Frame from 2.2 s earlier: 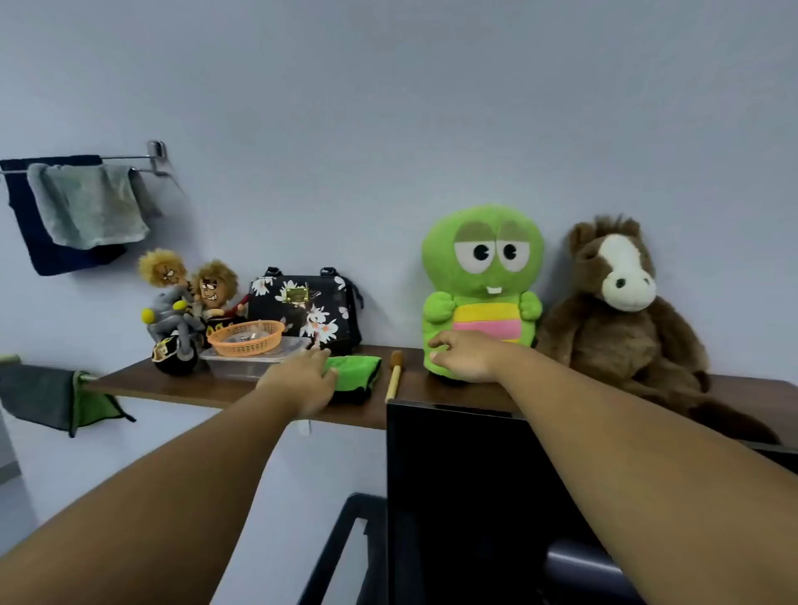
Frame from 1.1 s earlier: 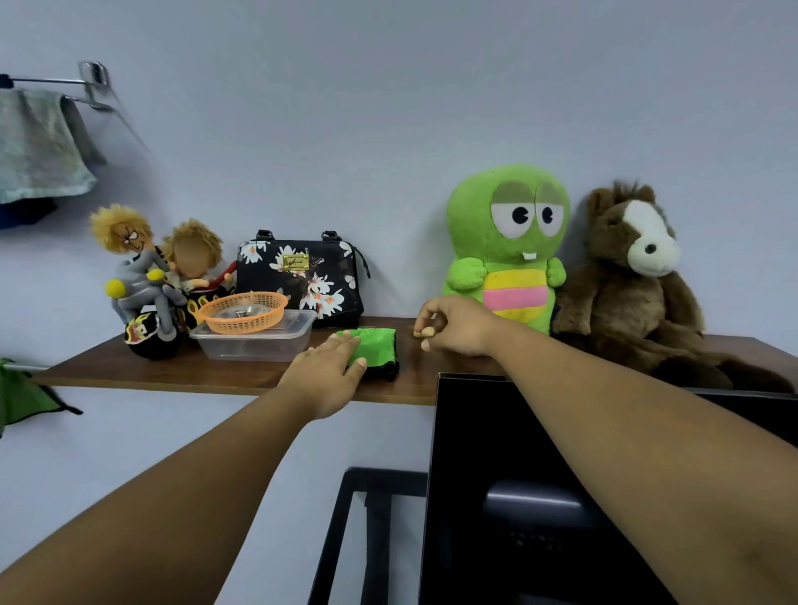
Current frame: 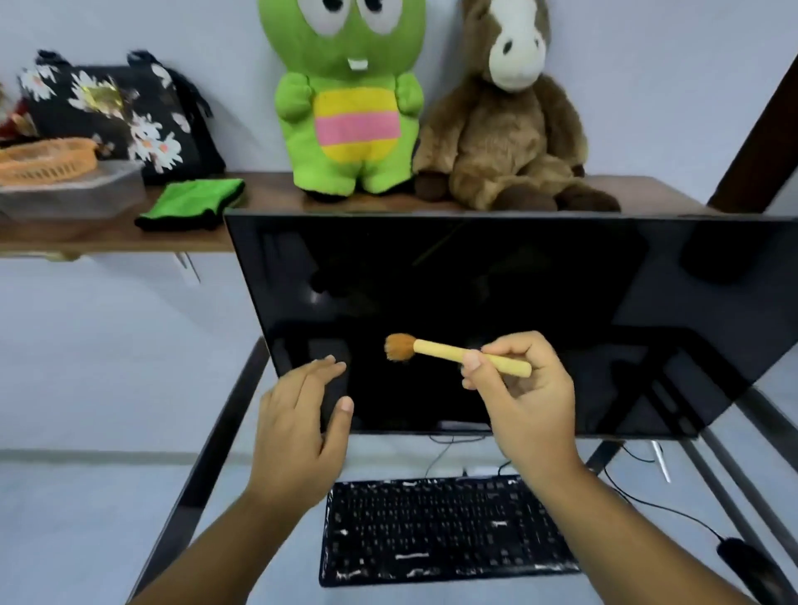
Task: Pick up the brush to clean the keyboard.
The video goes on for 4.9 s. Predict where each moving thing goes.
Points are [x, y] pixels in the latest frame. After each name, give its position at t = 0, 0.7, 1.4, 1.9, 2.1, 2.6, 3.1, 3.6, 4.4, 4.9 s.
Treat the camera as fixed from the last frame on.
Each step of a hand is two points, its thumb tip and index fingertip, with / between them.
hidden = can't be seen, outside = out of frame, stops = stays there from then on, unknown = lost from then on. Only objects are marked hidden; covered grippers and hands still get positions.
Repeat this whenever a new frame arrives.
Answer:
wooden-handled brush: [456, 357] [402, 507] [352, 517] [402, 512] [390, 528] [433, 513] [465, 519] [492, 509] [553, 518] [568, 521]
left hand: [345, 397]/[344, 364] [338, 519]/[313, 486] [341, 543]/[308, 497] [341, 544]/[310, 501] [352, 549]/[337, 496] [379, 549]/[362, 499] [406, 551]/[387, 496] [421, 540]/[393, 493] [476, 550]/[447, 495] [478, 549]/[446, 495]
right hand: [475, 353]/[485, 353] [402, 514]/[398, 503] [355, 527]/[352, 513] [399, 522]/[399, 512] [392, 538]/[389, 520] [430, 523]/[429, 510] [466, 531]/[463, 512] [489, 517]/[487, 505] [548, 528]/[548, 522] [566, 529]/[560, 520]

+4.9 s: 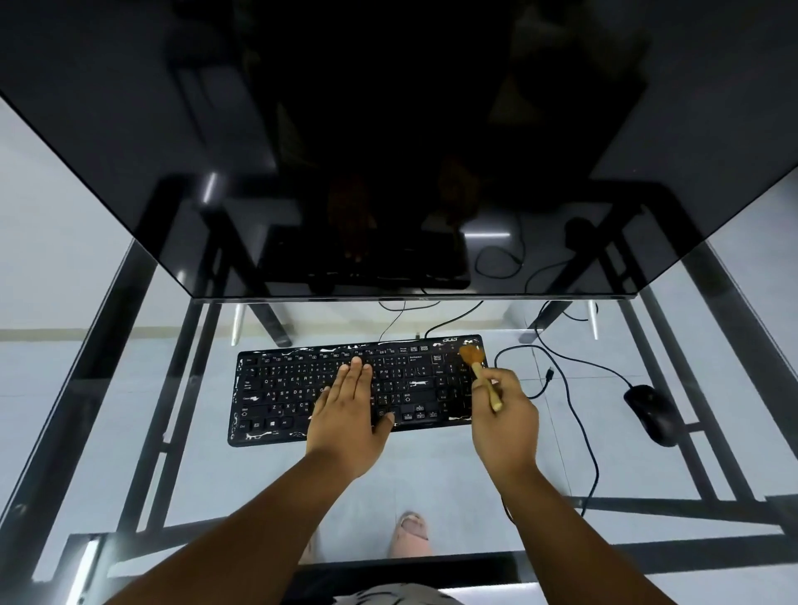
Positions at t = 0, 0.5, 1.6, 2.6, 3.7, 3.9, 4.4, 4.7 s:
wooden-handled brush: [483, 377] [441, 385] [275, 376] [278, 393] [367, 384] [367, 391] [403, 380] [439, 381]
left hand: [390, 405]/[363, 358] [370, 404]/[339, 360] [248, 456]/[205, 390] [249, 462]/[245, 408] [288, 446]/[276, 397] [305, 440]/[288, 386] [337, 429]/[318, 378] [358, 426]/[336, 374]
right hand: [479, 384]/[475, 376] [444, 396]/[436, 381] [273, 374]/[275, 381] [282, 395]/[272, 393] [366, 392]/[363, 381] [370, 399]/[361, 390] [404, 391]/[399, 377] [438, 391]/[435, 376]

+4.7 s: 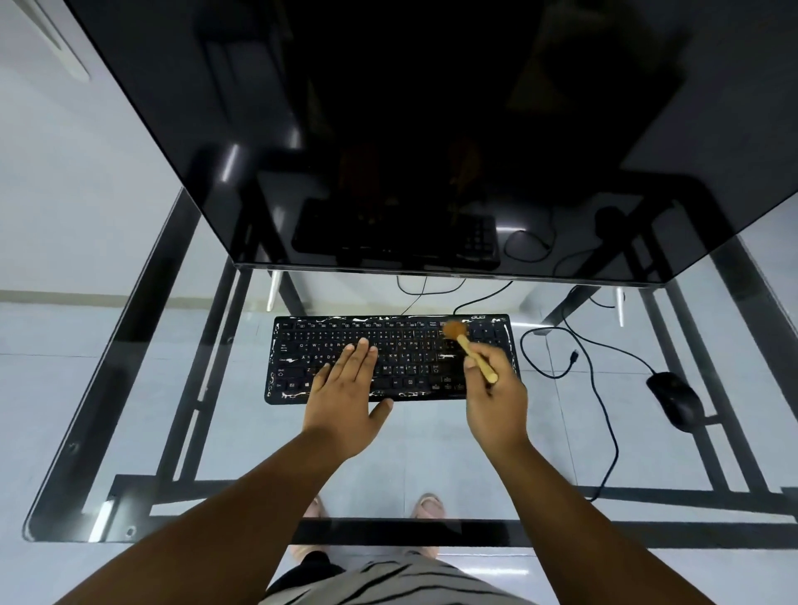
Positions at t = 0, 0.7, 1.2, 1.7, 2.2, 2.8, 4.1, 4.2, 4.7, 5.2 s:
wooden-handled brush: [471, 352] [487, 363] [510, 362] [519, 356] [333, 365] [345, 365] [391, 361] [378, 372] [418, 366] [478, 363]
left hand: [390, 391]/[370, 341] [402, 393]/[378, 345] [404, 394]/[379, 344] [384, 395]/[358, 347] [294, 405]/[255, 348] [302, 397]/[276, 340] [336, 399]/[317, 346] [341, 399]/[322, 346] [361, 399]/[339, 344] [388, 396]/[367, 342]
right hand: [470, 361]/[468, 347] [493, 373]/[486, 361] [512, 371]/[506, 358] [515, 365]/[517, 351] [337, 368]/[335, 366] [348, 367]/[345, 369] [388, 368]/[385, 360] [380, 378]/[375, 369] [415, 375]/[413, 360] [474, 371]/[475, 357]

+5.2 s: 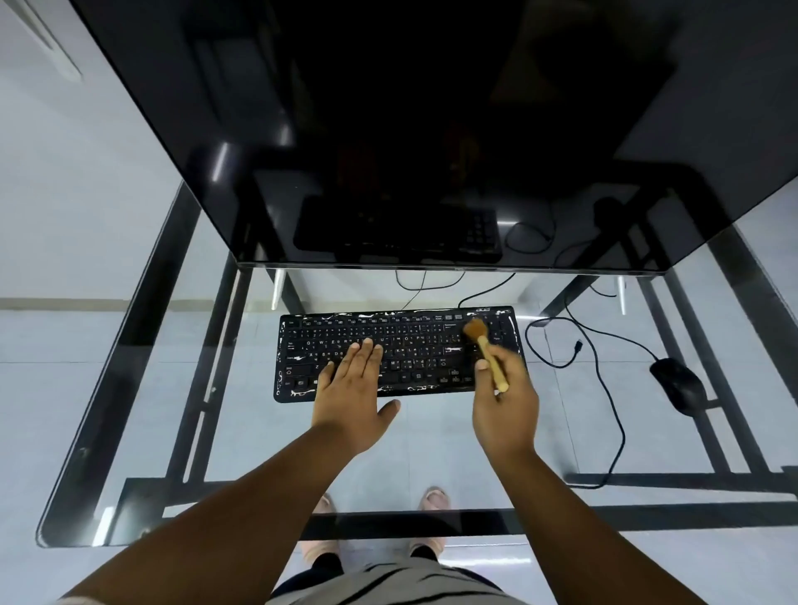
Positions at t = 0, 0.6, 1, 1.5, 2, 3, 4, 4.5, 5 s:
wooden-handled brush: [487, 355] [529, 365] [523, 372] [361, 373] [311, 378] [360, 377] [441, 386] [482, 382] [528, 373]
left hand: [398, 391]/[375, 338] [422, 392]/[400, 339] [419, 391]/[396, 339] [319, 401]/[282, 347] [294, 420]/[251, 363] [313, 407]/[279, 348] [374, 399]/[351, 344] [404, 396]/[382, 340] [430, 392]/[408, 338]
right hand: [483, 363]/[484, 349] [521, 374]/[519, 366] [518, 381]/[515, 372] [368, 383]/[371, 379] [330, 385]/[332, 385] [377, 383]/[371, 378] [448, 391]/[444, 389] [487, 387]/[484, 387] [525, 380]/[523, 380]

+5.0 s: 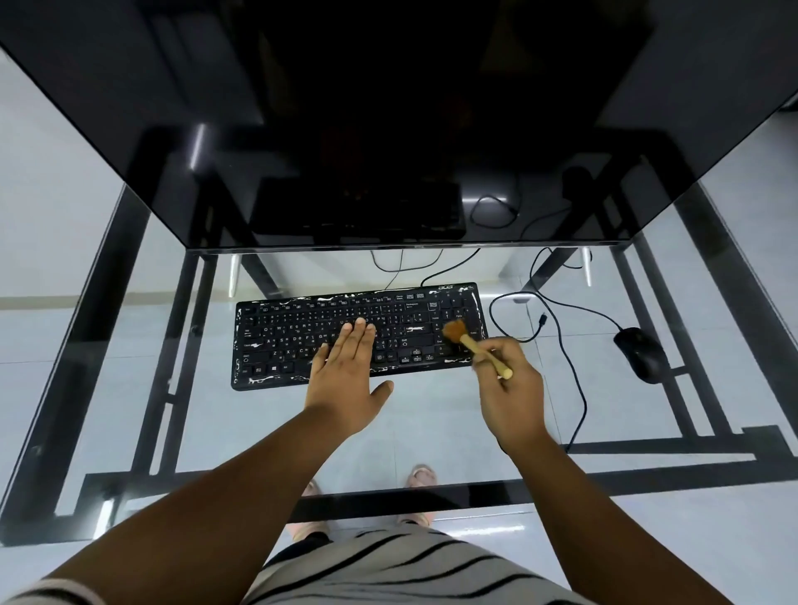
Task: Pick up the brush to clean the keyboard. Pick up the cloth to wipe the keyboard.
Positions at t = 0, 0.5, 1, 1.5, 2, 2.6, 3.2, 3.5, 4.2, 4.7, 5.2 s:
wooden-handled brush: [478, 349] [505, 328] [368, 384] [333, 412] stops
green and black cloth: hidden hidden hidden hidden outside outside outside outside outside outside [350, 216]
left hand: [390, 373]/[366, 319] [387, 367]/[363, 318] [274, 367]/[260, 331] [236, 376]/[221, 339] [118, 265]/[98, 215] outside outside outside outside outside [209, 241]/[179, 184]
right hand: [481, 357]/[479, 356] [497, 352]/[494, 344] [392, 403]/[383, 381] [352, 420]/[337, 409] [211, 271]/[201, 217] outside outside outside outside outside [363, 250]/[346, 187]

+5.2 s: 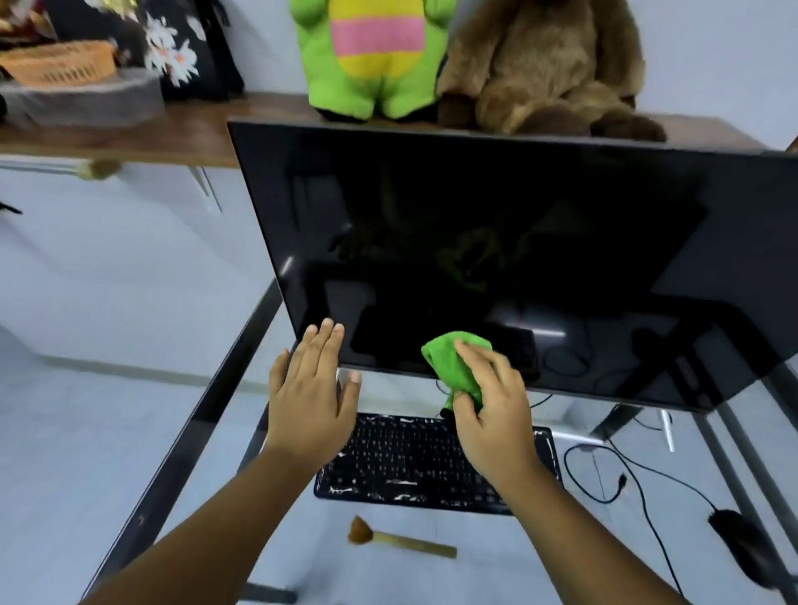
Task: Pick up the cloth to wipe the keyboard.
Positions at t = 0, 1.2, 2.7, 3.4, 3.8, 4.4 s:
green and black cloth: [455, 363] [386, 420] [344, 430] [344, 427] [360, 441] [347, 458]
left hand: [353, 371]/[339, 326] [338, 434]/[317, 403] [302, 432]/[328, 404] [298, 435]/[322, 401] [298, 439]/[326, 404] [298, 443]/[327, 407]
right hand: [465, 393]/[458, 343] [392, 428]/[377, 406] [354, 449]/[326, 429] [353, 452]/[324, 428] [372, 462]/[341, 443] [355, 481]/[327, 467]

